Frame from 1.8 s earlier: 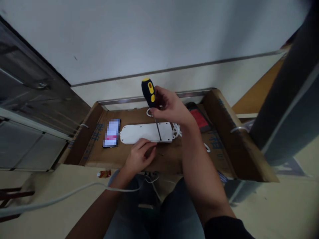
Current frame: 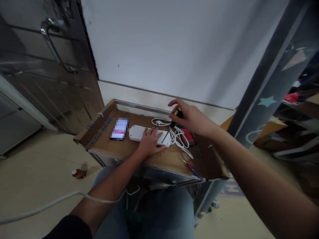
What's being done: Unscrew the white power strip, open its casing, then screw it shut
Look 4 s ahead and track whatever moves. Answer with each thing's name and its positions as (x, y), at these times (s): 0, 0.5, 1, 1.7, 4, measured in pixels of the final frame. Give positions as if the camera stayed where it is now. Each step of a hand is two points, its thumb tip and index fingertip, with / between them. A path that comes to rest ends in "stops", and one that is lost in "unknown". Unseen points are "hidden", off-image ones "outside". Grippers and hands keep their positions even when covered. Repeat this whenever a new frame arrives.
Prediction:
black and yellow screwdriver: (174, 120) (172, 117) (176, 118) (176, 119) (182, 115)
white power strip: (150, 136) (150, 135) (151, 132) (151, 130) (151, 129)
left hand: (165, 146)/(163, 134) (167, 139)/(167, 139) (168, 140)/(166, 137) (169, 136)/(166, 135) (169, 133)/(170, 134)
right hand: (169, 116)/(168, 108) (165, 117)/(166, 108) (166, 126)/(176, 119) (164, 130)/(168, 127) (171, 124)/(174, 118)

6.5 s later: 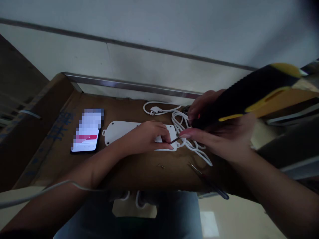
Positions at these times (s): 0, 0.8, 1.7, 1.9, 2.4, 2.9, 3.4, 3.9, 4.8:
black and yellow screwdriver: (234, 105) (234, 116) (225, 113) (230, 114) (231, 111) (227, 115) (230, 114) (243, 92) (202, 99)
small metal screw: hidden hidden hidden hidden hidden hidden (164, 148) (162, 138) hidden
left hand: (174, 149)/(168, 146) (180, 153)/(170, 148) (182, 151)/(178, 147) (179, 149)/(178, 147) (167, 159)/(173, 129) (161, 152)/(168, 129) (161, 154)/(170, 130) (163, 144)/(160, 143) (158, 163)/(155, 164)
right hand: (177, 139)/(193, 120) (181, 148)/(199, 127) (182, 145)/(190, 122) (185, 146)/(183, 116) (182, 143)/(184, 133) (188, 137)/(183, 123) (196, 129)/(193, 109) (234, 99)/(234, 82) (187, 108)/(180, 101)

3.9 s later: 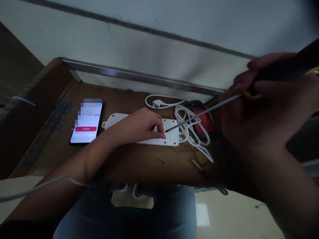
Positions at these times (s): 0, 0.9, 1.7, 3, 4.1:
black and yellow screwdriver: (264, 81) (216, 88) (207, 94) (154, 58) (159, 58)
small metal screw: (164, 132) hidden (155, 153) stops
left hand: (165, 138)/(162, 138) (159, 158)/(155, 159) (151, 93)/(149, 105) (147, 96)/(143, 109) (148, 105)/(143, 107)
right hand: (251, 90)/(255, 69) (197, 99)/(188, 91) (192, 103)/(185, 95) (128, 82)/(154, 89) (129, 94)/(150, 79)

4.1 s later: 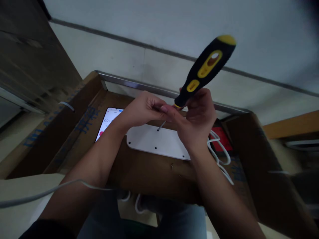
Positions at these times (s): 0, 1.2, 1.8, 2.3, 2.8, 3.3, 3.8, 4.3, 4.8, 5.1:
black and yellow screwdriver: (195, 81) (181, 80) (191, 78) (185, 73) (192, 72) (191, 69) (196, 68) (201, 67) (196, 69) (195, 69)
left hand: (178, 120)/(170, 120) (173, 122)/(162, 117) (174, 125)/(164, 123) (171, 124)/(164, 121) (169, 125)/(164, 126) (171, 126)/(167, 122) (169, 123)/(163, 123) (168, 121)/(165, 122) (170, 124)/(164, 123) (173, 125)/(165, 121)
right hand: (162, 109)/(182, 97) (164, 111)/(173, 107) (164, 113)/(172, 109) (164, 113)/(170, 94) (170, 110)/(171, 110) (169, 111)/(172, 105) (173, 110)/(172, 108) (175, 110)/(175, 109) (171, 113)/(170, 108) (169, 114)/(171, 115)

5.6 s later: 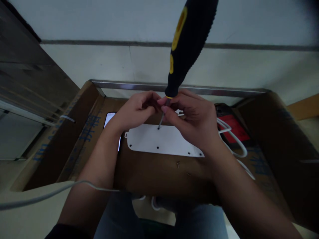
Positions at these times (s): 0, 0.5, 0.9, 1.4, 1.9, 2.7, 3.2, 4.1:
black and yellow screwdriver: (183, 56) (186, 57) (188, 58) (191, 56) (187, 57) (198, 54) (216, 58) (165, 82)
left hand: (157, 111)/(163, 108) (157, 105)/(161, 106) (156, 106)/(161, 107) (154, 108)/(161, 108) (155, 108)/(162, 108) (152, 108)/(162, 108) (161, 129)/(160, 128) (168, 177)/(171, 173)
right hand: (164, 110)/(161, 110) (165, 110)/(163, 113) (165, 109)/(163, 111) (166, 108)/(165, 111) (166, 108)/(163, 111) (168, 107)/(167, 109) (180, 97)/(183, 103) (161, 133)/(155, 130)

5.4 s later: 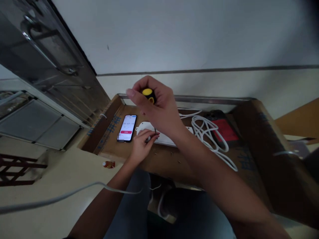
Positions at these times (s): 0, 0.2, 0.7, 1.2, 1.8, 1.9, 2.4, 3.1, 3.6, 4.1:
black and yellow screwdriver: (150, 103) (155, 105) (156, 105) (155, 106) (142, 109) (143, 110) (150, 103) (155, 102) (151, 103) (154, 101)
right hand: (121, 91)/(136, 97) (127, 87)/(144, 95) (135, 110)/(155, 91) (139, 115)/(149, 95) (130, 120)/(146, 102) (130, 119)/(149, 104) (137, 107)/(144, 96) (137, 103)/(154, 91) (139, 106)/(153, 98) (137, 102)/(150, 91)

